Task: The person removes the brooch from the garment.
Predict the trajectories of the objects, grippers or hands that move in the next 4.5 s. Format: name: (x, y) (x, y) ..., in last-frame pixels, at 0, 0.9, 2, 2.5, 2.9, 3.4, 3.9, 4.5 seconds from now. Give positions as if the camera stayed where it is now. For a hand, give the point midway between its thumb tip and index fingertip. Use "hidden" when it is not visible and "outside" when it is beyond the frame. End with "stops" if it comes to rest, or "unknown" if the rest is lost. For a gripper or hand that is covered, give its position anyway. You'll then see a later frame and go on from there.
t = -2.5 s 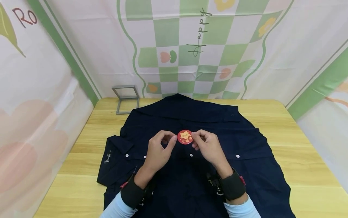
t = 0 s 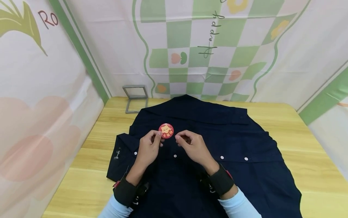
round red brooch with yellow star: (166, 131) (154, 122) (141, 114) (138, 111) (135, 109) (135, 107) (136, 107) hidden
left hand: (168, 134) (156, 125) (143, 117) (140, 113) (136, 110) stops
right hand: (182, 138) (166, 132) (158, 138) (158, 142) (158, 145) (160, 146) (160, 147) unknown

